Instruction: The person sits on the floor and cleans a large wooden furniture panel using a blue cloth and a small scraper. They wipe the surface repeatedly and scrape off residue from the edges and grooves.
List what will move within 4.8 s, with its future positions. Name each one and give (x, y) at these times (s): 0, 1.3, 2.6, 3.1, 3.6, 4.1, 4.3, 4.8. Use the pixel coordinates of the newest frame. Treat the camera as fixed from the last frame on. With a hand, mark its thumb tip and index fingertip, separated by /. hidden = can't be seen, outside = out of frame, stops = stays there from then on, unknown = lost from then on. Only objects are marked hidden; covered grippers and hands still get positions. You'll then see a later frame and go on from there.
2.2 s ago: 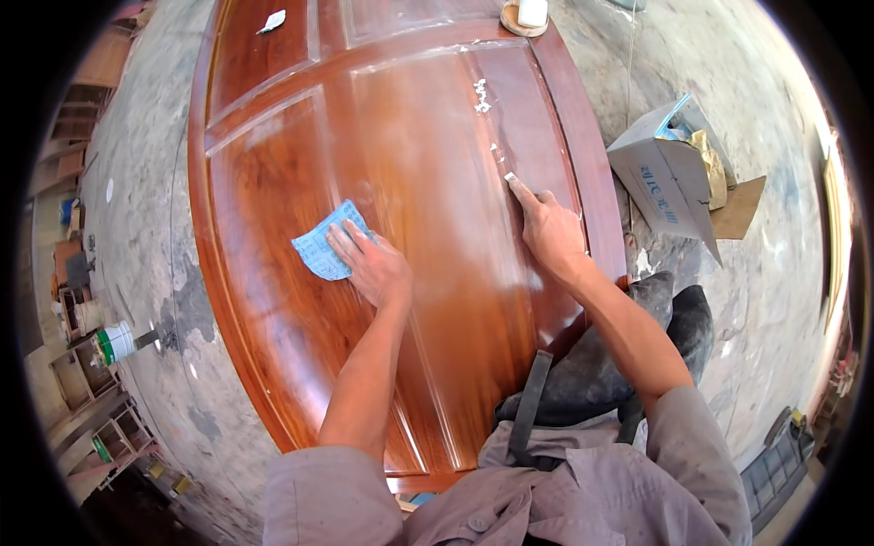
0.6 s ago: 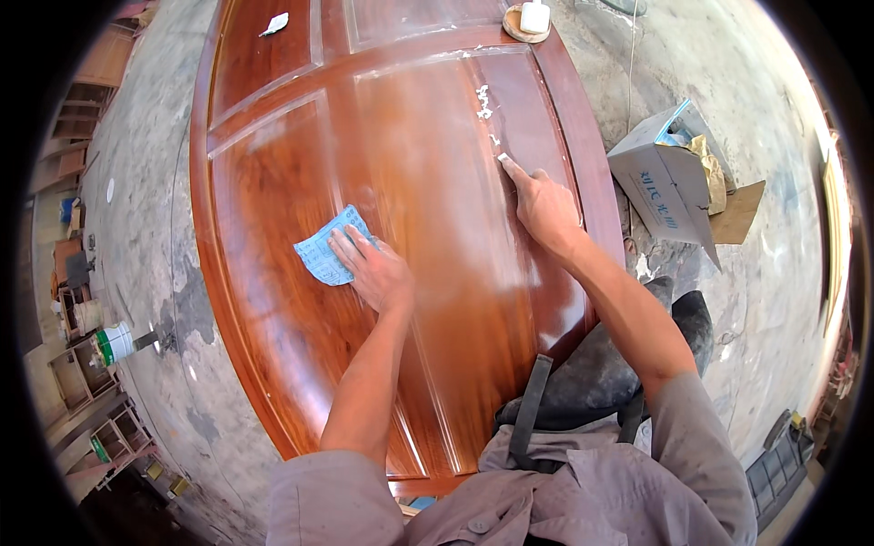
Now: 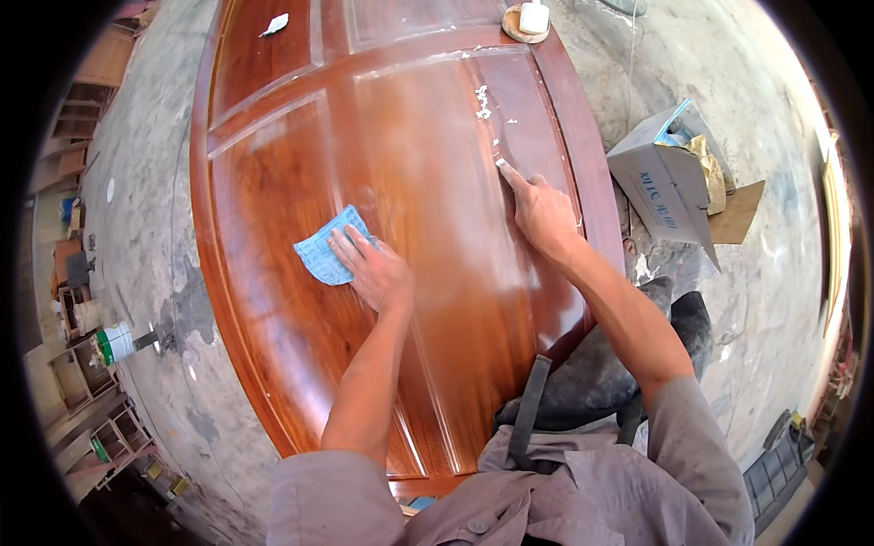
blue and white sanding cloth: (329, 247) (324, 248) (468, 219) (458, 156) (463, 175) (452, 144) (465, 220) (452, 156)
small flat scraper: (508, 172) (511, 182) (608, 187) stops
left hand: (375, 243)/(346, 227) (372, 245)/(346, 224) (503, 240)/(499, 205) (494, 184)/(493, 157) (490, 187)/(491, 160) (486, 197)/(490, 166) (494, 233)/(497, 203) (487, 220)/(488, 186)
right hand: (526, 197)/(504, 168) (527, 198)/(507, 171) (604, 206)/(616, 182) stops

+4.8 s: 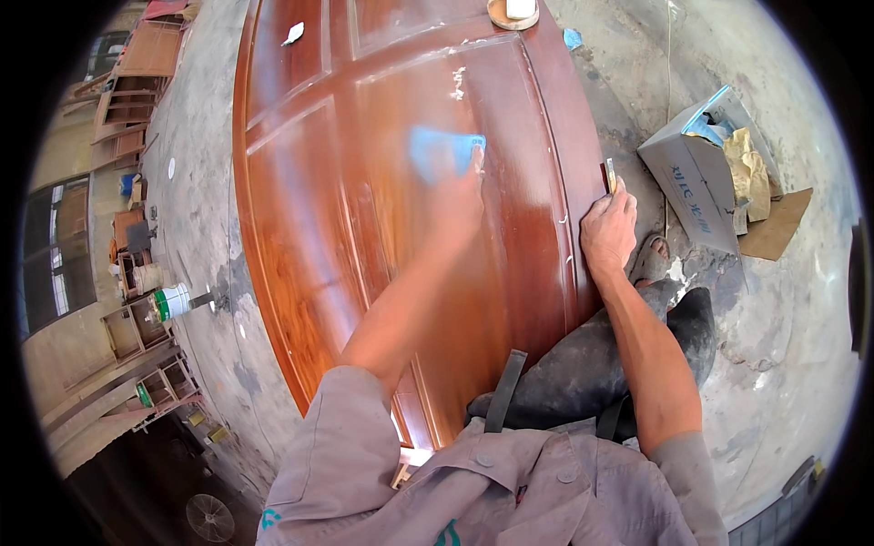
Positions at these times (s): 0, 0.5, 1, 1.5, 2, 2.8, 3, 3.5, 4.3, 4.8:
blue and white sanding cloth: (444, 152) (462, 176) (447, 116) (468, 194) (477, 277) (458, 143) (485, 288) (466, 230) (456, 200) (457, 216)
left hand: (479, 213)/(481, 180) (480, 195)/(491, 165) (479, 163)/(488, 136) (485, 254)/(502, 222) (489, 289)/(506, 257) (492, 198)/(501, 167) (498, 303)/(513, 272) (478, 257)/(494, 226) (467, 234)/(475, 208) (439, 220)/(445, 201)

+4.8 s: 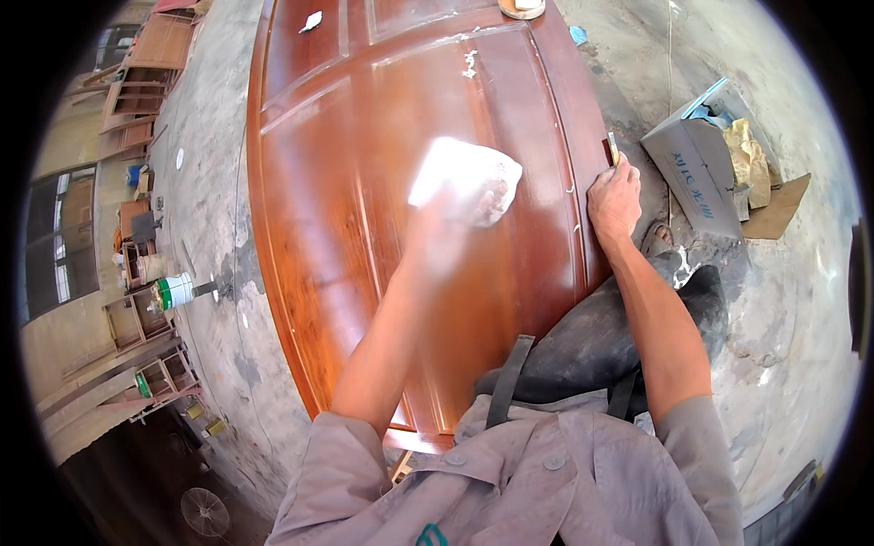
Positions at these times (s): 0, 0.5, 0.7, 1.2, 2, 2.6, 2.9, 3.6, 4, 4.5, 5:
blue and white sanding cloth: (467, 180) (464, 207) (472, 207) (454, 204) (466, 240) (460, 249) (471, 212) (478, 212) (483, 219) (487, 236) (480, 177)
small flat scraper: (615, 152) (613, 172) stops
left hand: (450, 181)/(455, 168) (469, 230)/(461, 200) (469, 221)/(463, 193) (470, 236)/(468, 210) (514, 250)/(489, 210) (461, 227)/(459, 223) (483, 228)/(486, 216) (486, 247)/(503, 216) (494, 247)/(504, 214) (500, 259)/(509, 228) (496, 234)/(507, 198)
right hand: (608, 170)/(619, 158) (610, 188)/(620, 178) stops

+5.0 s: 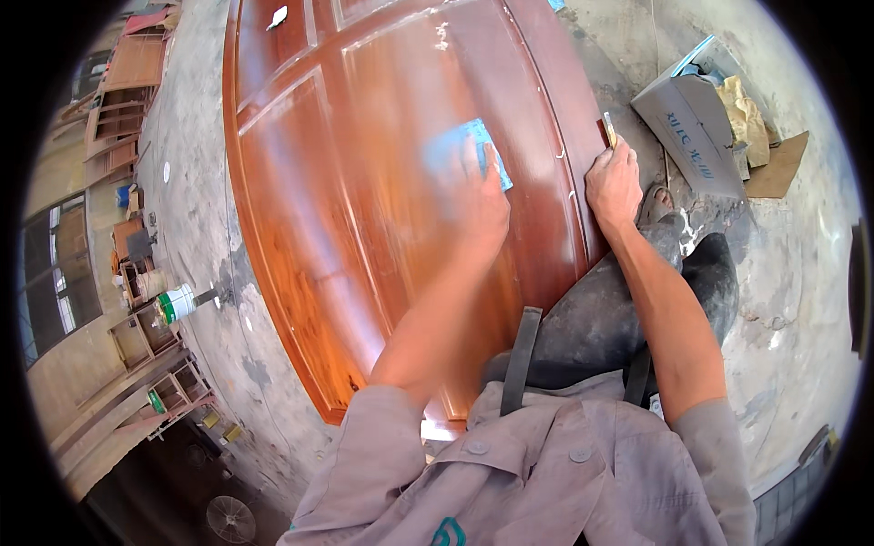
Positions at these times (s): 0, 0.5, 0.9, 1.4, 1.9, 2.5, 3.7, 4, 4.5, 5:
blue and white sanding cloth: (467, 150) (479, 200) (481, 198) (451, 128) (475, 176) (434, 87) (466, 156) (456, 115) (487, 232) (482, 208)
left hand: (490, 208)/(497, 170) (498, 218)/(502, 184) (496, 220)/(503, 181) (481, 186)/(485, 151) (480, 204)/(497, 167) (457, 129)/(469, 92) (464, 158)/(484, 120) (469, 161)/(482, 125) (496, 230)/(508, 198) (483, 223)/(497, 193)

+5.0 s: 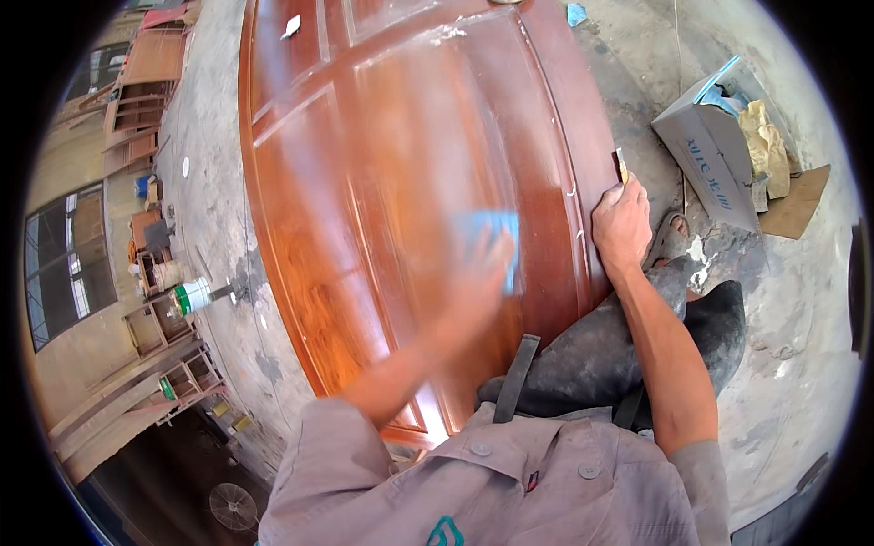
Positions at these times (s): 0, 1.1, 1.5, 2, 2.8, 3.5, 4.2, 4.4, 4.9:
blue and white sanding cloth: (488, 240) (374, 225) (373, 224) (373, 224) (373, 224) (361, 235) (515, 276) (528, 287) (527, 309)
small flat scraper: (623, 168) (523, 253) (533, 261) (527, 251) (526, 216) (489, 285) (593, 281) (592, 274) (583, 310)
left hand: (488, 255)/(503, 226) (414, 240)/(385, 213) (409, 239)/(382, 212) (417, 237)/(382, 213) (414, 240)/(382, 214) (401, 249)/(370, 222) (497, 285)/(498, 262) (513, 297)/(522, 271) (509, 326)/(532, 298)
right hand: (616, 186)/(628, 176) (536, 276)/(519, 240) (546, 287)/(526, 252) (541, 279)/(521, 243) (539, 239)/(520, 204) (506, 318)/(506, 288) (565, 313)/(574, 294) (567, 314)/(575, 288) (550, 353)/(579, 300)

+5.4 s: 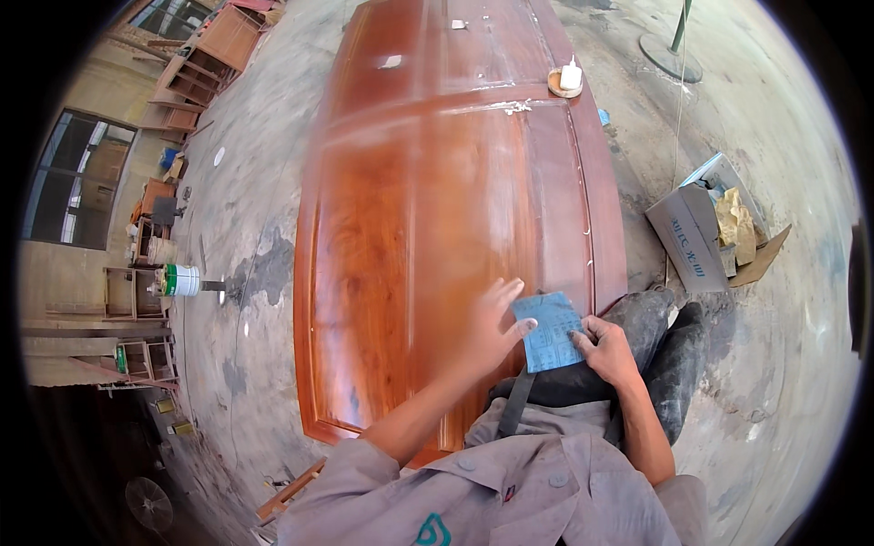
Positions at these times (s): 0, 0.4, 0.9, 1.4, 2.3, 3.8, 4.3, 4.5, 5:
blue and white sanding cloth: (550, 330) (475, 356) (392, 344) (527, 358) (558, 355) (591, 327) (593, 337) (593, 336) (594, 306)
left hand: (523, 316)/(508, 282) (447, 345)/(449, 334) (369, 349)/(369, 349) (489, 338)/(490, 331) (532, 336)/(537, 327) (529, 259)/(529, 255) (483, 221)/(476, 197) stops
right hand: (576, 333)/(578, 332) (490, 341)/(493, 338) (448, 355)/(444, 348) (547, 355)/(532, 338) (562, 345)/(558, 329) (594, 304)/(594, 306) (596, 315)/(598, 317) (596, 315)/(600, 319) (598, 288)/(601, 292)

